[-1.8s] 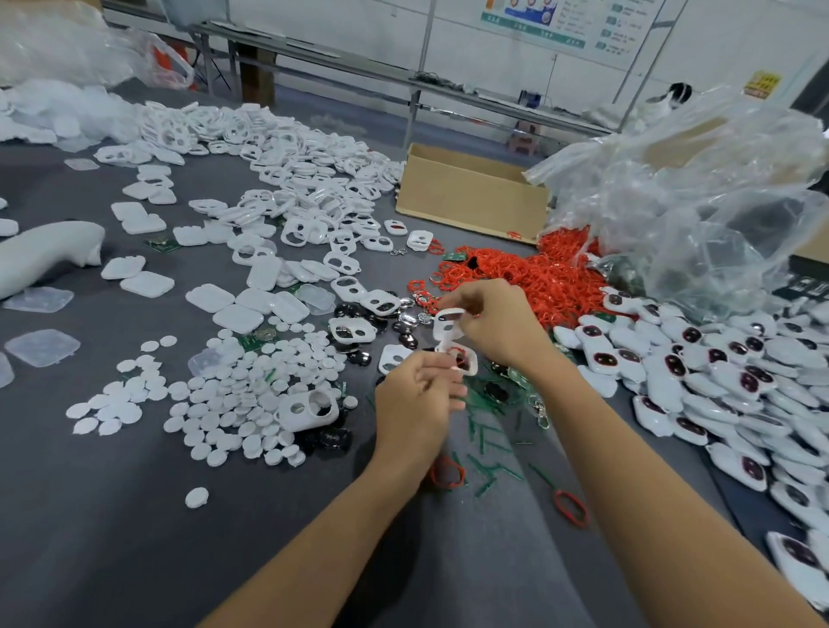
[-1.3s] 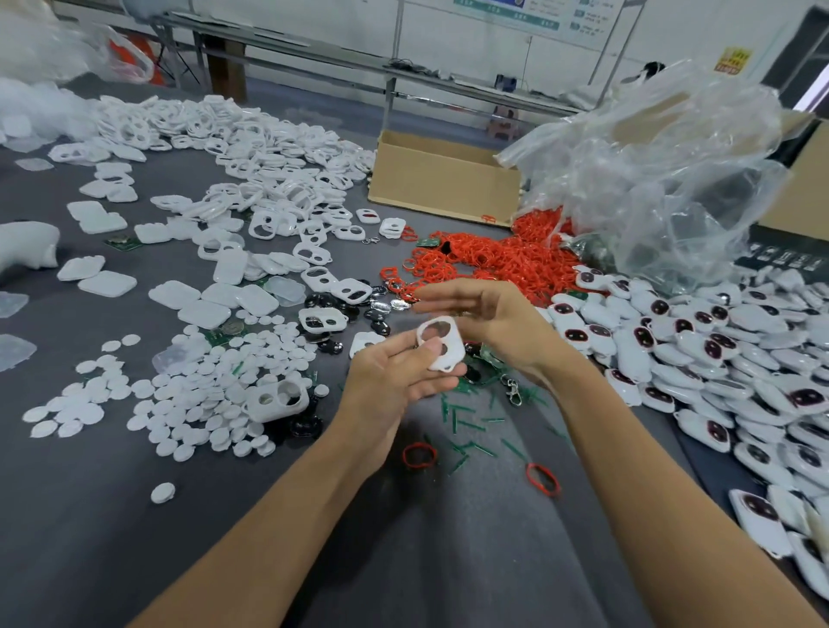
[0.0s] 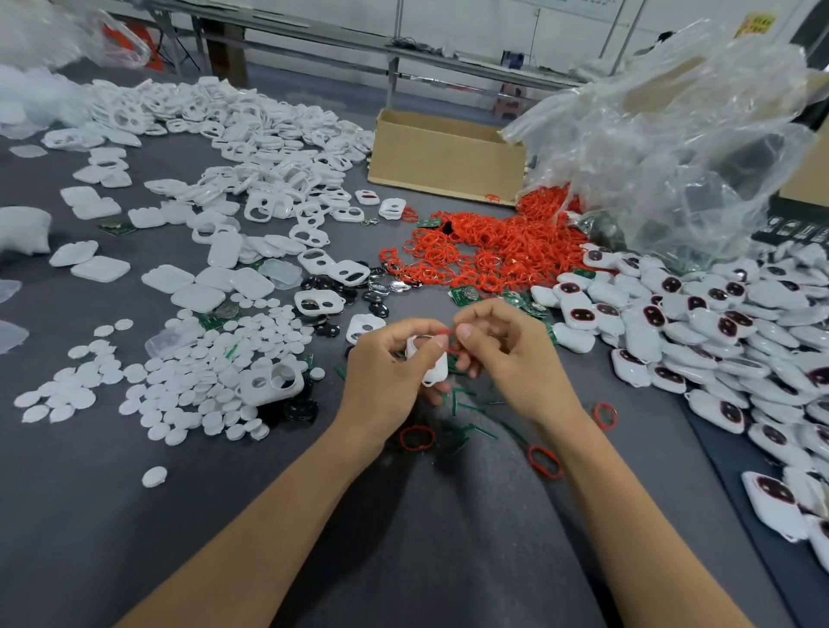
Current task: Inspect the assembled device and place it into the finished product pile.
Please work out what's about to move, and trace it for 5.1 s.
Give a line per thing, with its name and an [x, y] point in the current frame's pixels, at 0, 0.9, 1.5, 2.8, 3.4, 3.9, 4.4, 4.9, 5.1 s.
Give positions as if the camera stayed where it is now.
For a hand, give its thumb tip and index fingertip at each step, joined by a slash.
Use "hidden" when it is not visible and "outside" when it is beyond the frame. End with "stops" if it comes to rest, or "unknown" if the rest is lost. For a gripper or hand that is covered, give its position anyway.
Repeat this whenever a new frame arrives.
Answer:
white plastic device shell: [429, 360] [426, 356] [430, 358] [440, 360] [433, 349] [433, 348] [434, 351] [428, 355] [436, 344]
red oval ring: [452, 341] [457, 334] [458, 322] hidden [440, 345] [445, 343] [442, 351] [436, 335] [441, 331]
left hand: [445, 338]/[453, 333] [441, 332]/[444, 339] [453, 339]/[460, 332] [440, 334]/[467, 340] [434, 326]/[454, 306] [443, 333]/[451, 312] [443, 333]/[448, 313] [430, 330]/[443, 318] [430, 327]/[447, 314]
right hand: [457, 330]/[455, 329] [453, 351]/[460, 322] [464, 324]/[452, 323] [448, 354]/[443, 329] [441, 339]/[441, 316] [447, 340]/[447, 323] [451, 338]/[446, 325] [440, 338]/[438, 330] [438, 337]/[447, 311]

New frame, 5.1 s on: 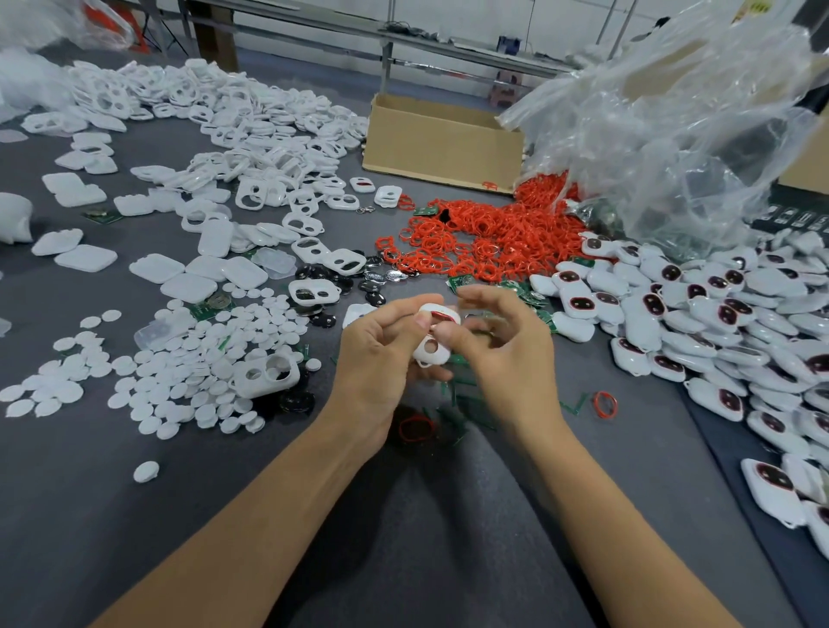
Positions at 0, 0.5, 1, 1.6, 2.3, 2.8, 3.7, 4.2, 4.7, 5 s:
white plastic device shell: [435, 334] [443, 338] [440, 336] [425, 347] [422, 341] [429, 344] [432, 354] [437, 366] [441, 376] [440, 354]
red oval ring: [440, 321] hidden hidden [423, 340] [418, 331] hidden hidden hidden hidden hidden
black oval insert: hidden hidden hidden hidden [416, 287] [421, 330] [425, 348] hidden hidden hidden
small white round button: hidden hidden hidden hidden hidden hidden hidden hidden [309, 331] [407, 312]
left hand: [429, 317]/[447, 303] [446, 323]/[460, 307] [456, 349]/[447, 297] [416, 342]/[437, 334] [422, 340]/[431, 325] [435, 346]/[442, 324] [436, 349]/[429, 349] unknown
right hand: [438, 327]/[447, 300] [451, 320]/[437, 315] [440, 315]/[441, 317] [368, 298]/[379, 295] [416, 278]/[406, 278] [427, 324]/[419, 320] [432, 336]/[424, 332] [308, 367]/[300, 338] [322, 322]/[306, 331] [409, 313]/[392, 307]

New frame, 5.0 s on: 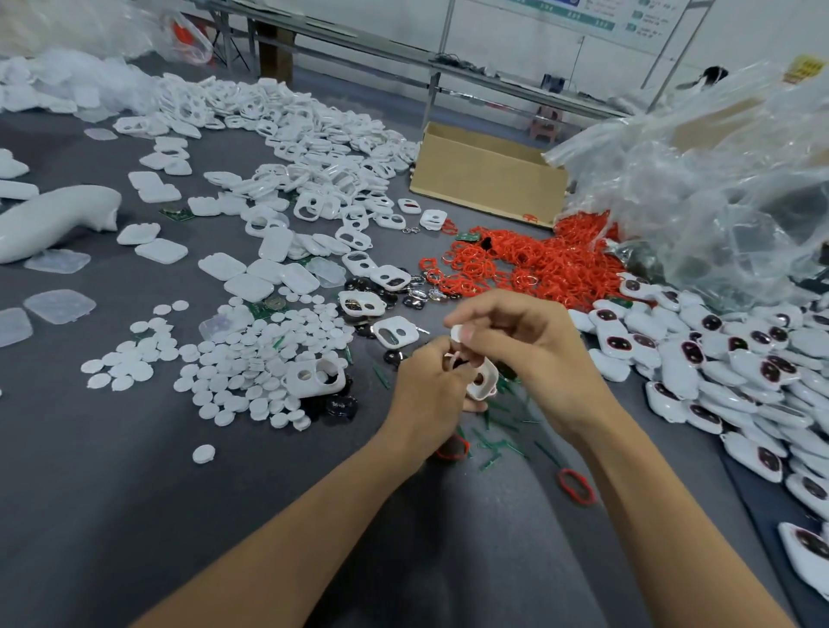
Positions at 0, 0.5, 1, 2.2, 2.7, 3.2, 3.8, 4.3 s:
white plastic device shell: [478, 377] [460, 358] [464, 362] [458, 362] [459, 361] [460, 361] [455, 364] [456, 356]
small white round button: [459, 334] [485, 354] [474, 367] hidden hidden hidden hidden hidden
left hand: [470, 363]/[483, 358] [458, 354]/[467, 350] [462, 359]/[472, 347] [456, 366]/[463, 358] unknown
right hand: [460, 335]/[445, 327] [487, 355]/[488, 350] [481, 365]/[481, 363] [419, 265]/[385, 262] [330, 271]/[334, 264] [424, 273]/[417, 261] [391, 287]/[380, 284] [431, 263]/[426, 266]

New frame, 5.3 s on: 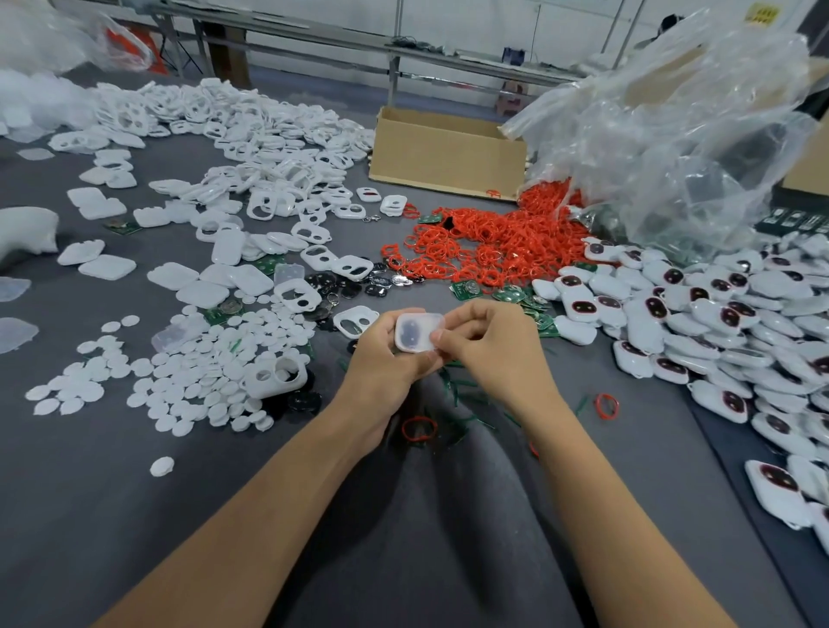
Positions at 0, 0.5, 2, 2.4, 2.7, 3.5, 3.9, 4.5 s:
green circuit board: hidden hidden hidden hidden [463, 286] [471, 328] [463, 308] [424, 335]
left hand: [439, 359]/[430, 317] [419, 334]/[433, 318] [429, 336]/[423, 315] [442, 350]/[420, 316] [439, 350]/[423, 319] [441, 351]/[421, 318] [449, 351]/[424, 319] [449, 360]/[436, 324]
right hand: [433, 333]/[439, 328] [428, 336]/[435, 322] [519, 329]/[491, 315] [489, 297]/[479, 278] [454, 294]/[457, 274] [480, 323]/[483, 322] [472, 306]/[475, 305] [435, 338]/[438, 324]

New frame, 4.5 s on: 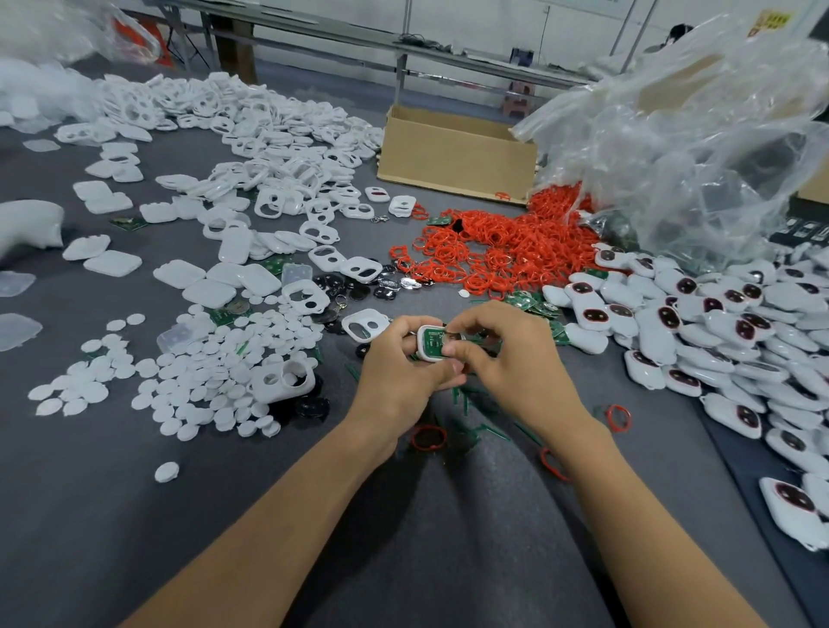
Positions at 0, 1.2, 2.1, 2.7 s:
left hand: [459, 367]/[446, 330] [430, 339]/[445, 328] stops
right hand: [446, 345]/[449, 331] [516, 284]/[482, 275] [443, 338]/[441, 324] [442, 341]/[440, 327]

